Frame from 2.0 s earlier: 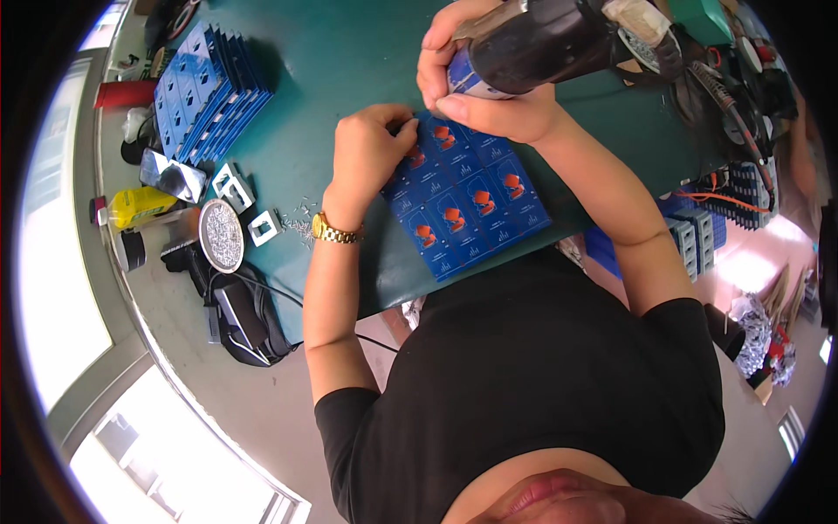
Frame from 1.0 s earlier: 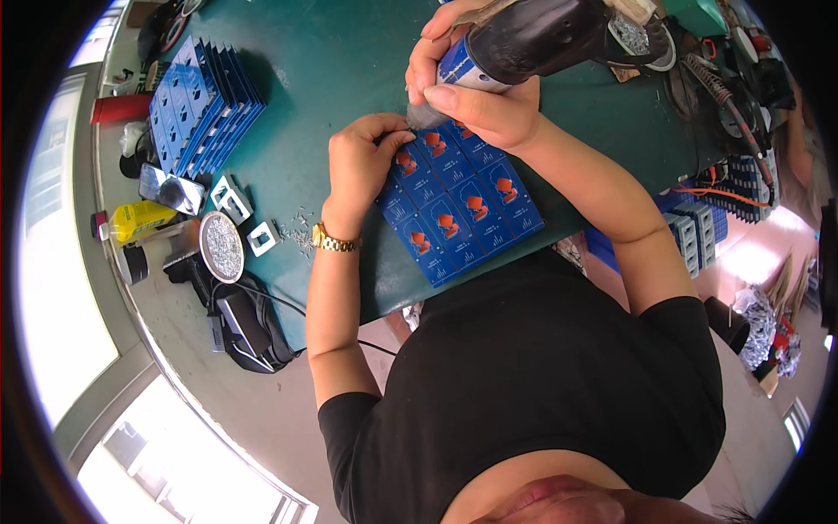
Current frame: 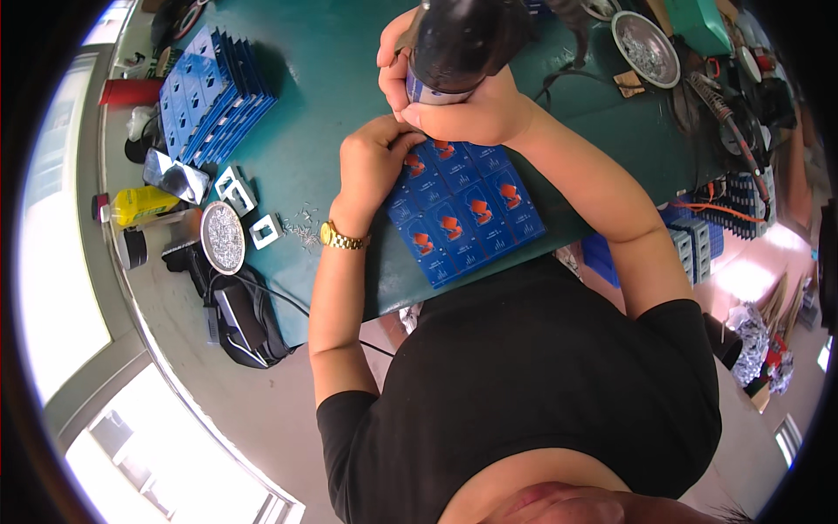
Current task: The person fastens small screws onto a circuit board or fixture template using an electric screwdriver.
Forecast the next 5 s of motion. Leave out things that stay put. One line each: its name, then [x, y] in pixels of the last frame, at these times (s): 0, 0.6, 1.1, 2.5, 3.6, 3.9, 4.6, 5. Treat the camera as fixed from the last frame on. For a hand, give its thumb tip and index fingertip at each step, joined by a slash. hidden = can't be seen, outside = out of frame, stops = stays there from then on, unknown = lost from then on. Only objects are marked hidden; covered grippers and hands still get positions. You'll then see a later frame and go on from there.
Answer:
blue and black electric screwdriver: [456, 50] [408, 54] [534, 34] [647, 127] [586, 98] [618, 108] [650, 138] [630, 151]
small silver screw: hidden hidden [372, 157] [493, 133] hidden hidden hidden hidden
small silver screw: hidden hidden hidden hidden [333, 193] [339, 175] [478, 138] [475, 142]
left hand: [416, 144]/[412, 129] [319, 209]/[310, 204] [366, 162]/[364, 157] [485, 137]/[484, 128] [326, 196]/[318, 191] [336, 179]/[332, 174] [469, 139]/[467, 133] [466, 147]/[465, 139]
right hand: [406, 111]/[385, 77] [389, 130]/[356, 75] [468, 98]/[458, 24] [603, 142]/[617, 80] [552, 145]/[523, 78] [581, 156]/[560, 92] [613, 135]/[632, 82] [579, 148]/[609, 95]

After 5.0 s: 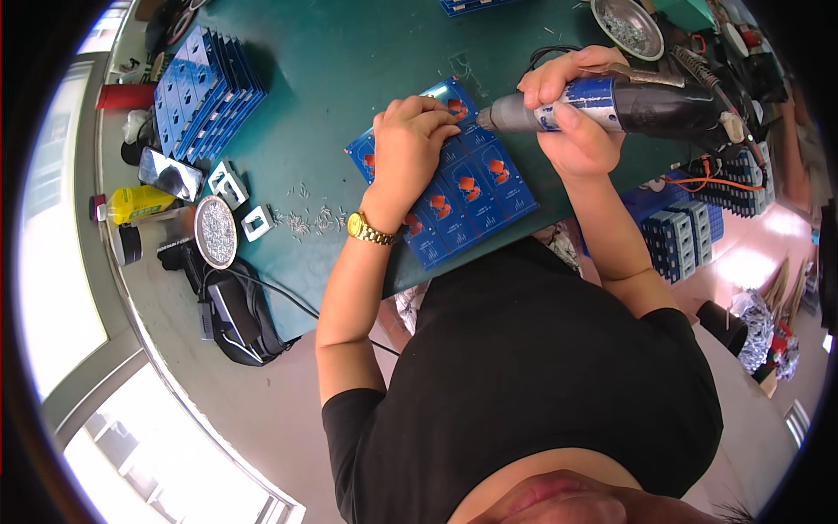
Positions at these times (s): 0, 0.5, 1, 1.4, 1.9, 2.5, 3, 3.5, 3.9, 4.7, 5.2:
blue and black electric screwdriver: [610, 106] [579, 91] [514, 56] [519, 43] [589, 72] [586, 90] [588, 92] [589, 103] [577, 87] [504, 44] [576, 90]
left hand: [451, 129]/[450, 121] [452, 128]/[448, 120] [306, 175]/[291, 172] [309, 180]/[304, 178] [433, 128]/[430, 119] [445, 126]/[438, 119] [446, 126]/[439, 122] [442, 133]/[439, 123] [442, 131]/[438, 123] [459, 143]/[446, 114] [458, 138]/[454, 118]
right hand: [558, 107]/[581, 52] [516, 111]/[525, 45] [449, 114]/[437, 53] [479, 91]/[451, 23] [547, 88]/[548, 22] [536, 104]/[544, 38] [538, 104]/[548, 39] [536, 116]/[549, 49] [510, 110]/[515, 41] [450, 108]/[438, 45] [503, 113]/[517, 40]

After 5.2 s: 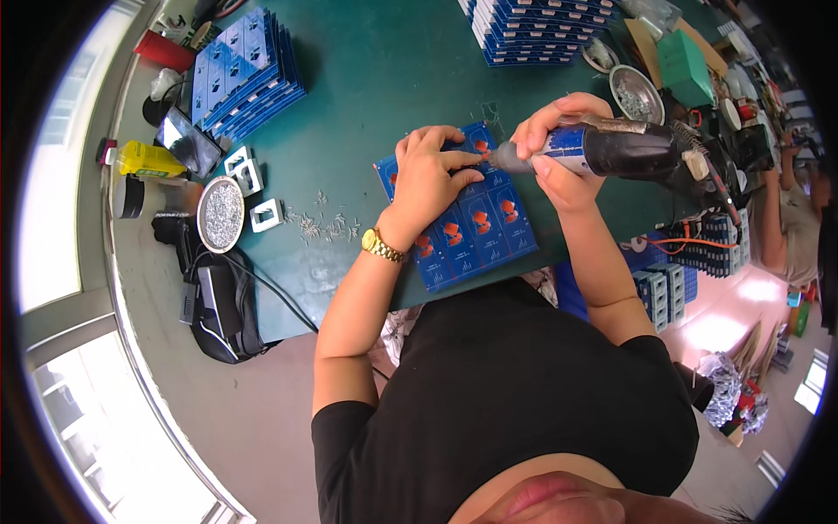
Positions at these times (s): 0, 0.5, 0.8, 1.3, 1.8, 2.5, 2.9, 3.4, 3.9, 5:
blue and black electric screwdriver: [596, 149] [588, 150] [568, 147] [537, 101] [527, 108] [597, 172] [603, 175] [605, 175] [594, 163] [624, 178]
small silver screw: hidden hidden hidden hidden hidden hidden [318, 188] [389, 165] [454, 171] hidden
left hand: [476, 177]/[476, 159] [476, 178]/[478, 161] [475, 176]/[476, 160] [477, 177]/[476, 162] [474, 175]/[471, 159] [321, 188]/[313, 188] [311, 190]/[307, 186] [381, 168]/[379, 166] [447, 173]/[444, 167] [354, 173]/[345, 165]
right hand: [535, 158]/[559, 102] [529, 167]/[550, 112] [513, 172]/[523, 115] [470, 135]/[480, 89] [462, 147]/[466, 107] [554, 188]/[563, 129] [551, 181]/[569, 128] [551, 184]/[569, 128] [538, 168]/[558, 118] [586, 169]/[613, 130]

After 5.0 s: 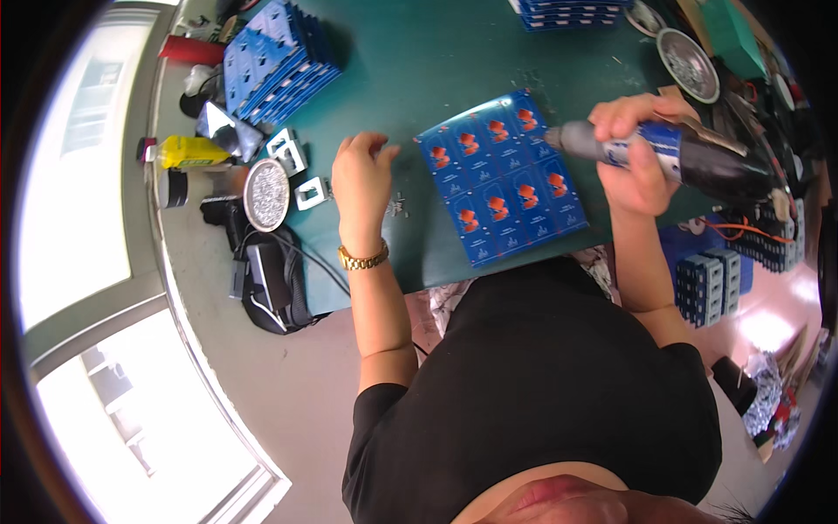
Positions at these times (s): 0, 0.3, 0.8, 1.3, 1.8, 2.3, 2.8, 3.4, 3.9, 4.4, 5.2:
blue and black electric screwdriver: [674, 153] [661, 155] [659, 150] [645, 139] [628, 135] [579, 96] [528, 73] [600, 116] [629, 144] stops
small silver screw: hidden [386, 179] [443, 140] [499, 143] [497, 147] [497, 147] hidden hidden hidden hidden hidden
small silver screw: hidden hidden hidden hidden hidden hidden hidden hidden [397, 181] [495, 146] [498, 150]
left hand: [395, 149]/[386, 141] [379, 181]/[373, 176] [427, 142]/[429, 137] [488, 140]/[486, 136] [486, 147]/[487, 142] [483, 149]/[484, 140] [407, 187]/[396, 176] [400, 193]/[392, 194] [398, 182]/[395, 183] [485, 146]/[483, 143] [486, 147]/[481, 145]
right hand: [632, 141]/[660, 98] [612, 151]/[641, 101] [600, 141]/[631, 91] [602, 138]/[615, 84] [580, 136]/[595, 83] [493, 100]/[506, 64] [471, 124]/[453, 82] [538, 149]/[535, 89] [567, 152]/[584, 90] [567, 153]/[590, 86] [559, 163]/[579, 99]

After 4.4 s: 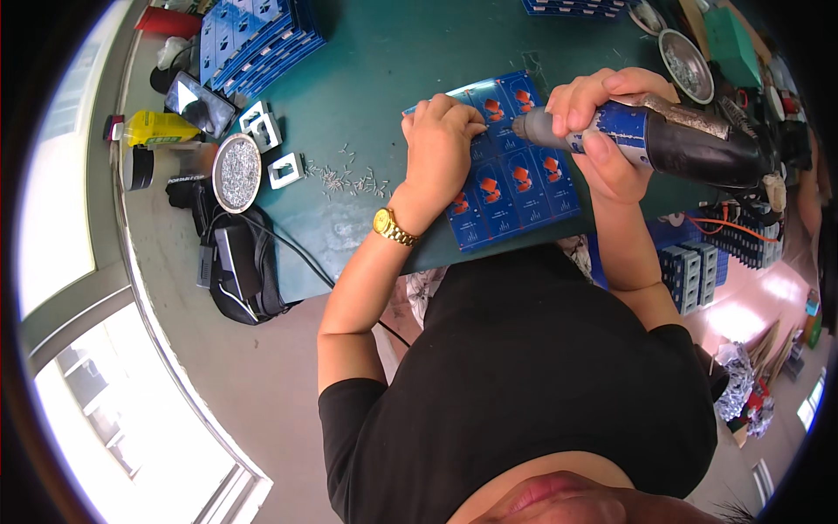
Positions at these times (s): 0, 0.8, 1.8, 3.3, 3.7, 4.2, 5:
blue and black electric screwdriver: [647, 139] [645, 139] [634, 125] [616, 112] [628, 155] [620, 151] [600, 131]
small silver screw: hidden hidden hidden hidden [374, 134] [432, 121] [465, 135]
left hand: [476, 125]/[474, 122] [476, 126]/[471, 123] [473, 132]/[472, 125] [358, 155]/[348, 152] [365, 138]/[365, 132] [417, 121]/[429, 113] [454, 138]/[456, 133]
right hand: [581, 136]/[613, 72] [574, 145]/[603, 83] [573, 121]/[605, 67] [551, 145]/[556, 81] [547, 161]/[571, 104] [540, 157]/[565, 96] [526, 133]/[554, 73]

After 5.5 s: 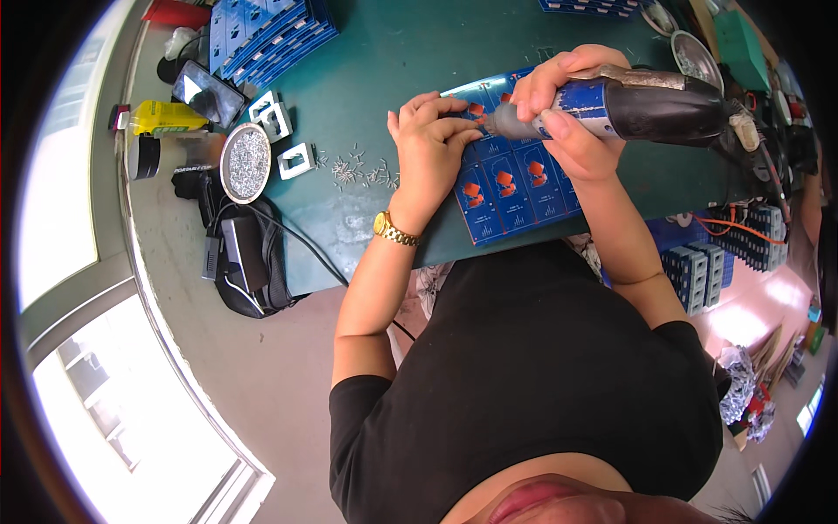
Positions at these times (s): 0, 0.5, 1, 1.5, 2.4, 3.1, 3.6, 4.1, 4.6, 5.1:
blue and black electric screwdriver: [613, 109] [583, 86] [522, 40] [481, 50] [725, 165] [720, 171] [710, 171] [679, 124] [682, 114] [689, 102]
small silver screw: hidden hidden hidden [382, 140] [564, 134] [571, 137] [568, 140] hidden hidden hidden
small silver screw: hidden hidden hidden hidden hidden hidden hidden hidden [407, 176] [513, 136]
left hand: [475, 134]/[474, 128] [470, 132]/[469, 125] [389, 159]/[379, 157] [376, 144]/[371, 140] [556, 133]/[554, 125] [562, 140]/[562, 132] [558, 139]/[559, 129] [408, 156]/[399, 133] [399, 174]/[390, 171] [493, 130]/[497, 126]
right hand: [545, 113]/[572, 54] [509, 112]/[512, 49] [458, 92]/[446, 48] [435, 106]/[425, 76] [693, 148]/[723, 111] [685, 152]/[716, 120] [660, 155]/[697, 119] [602, 126]/[625, 84] [626, 118]/[645, 58] [641, 100]/[660, 55]

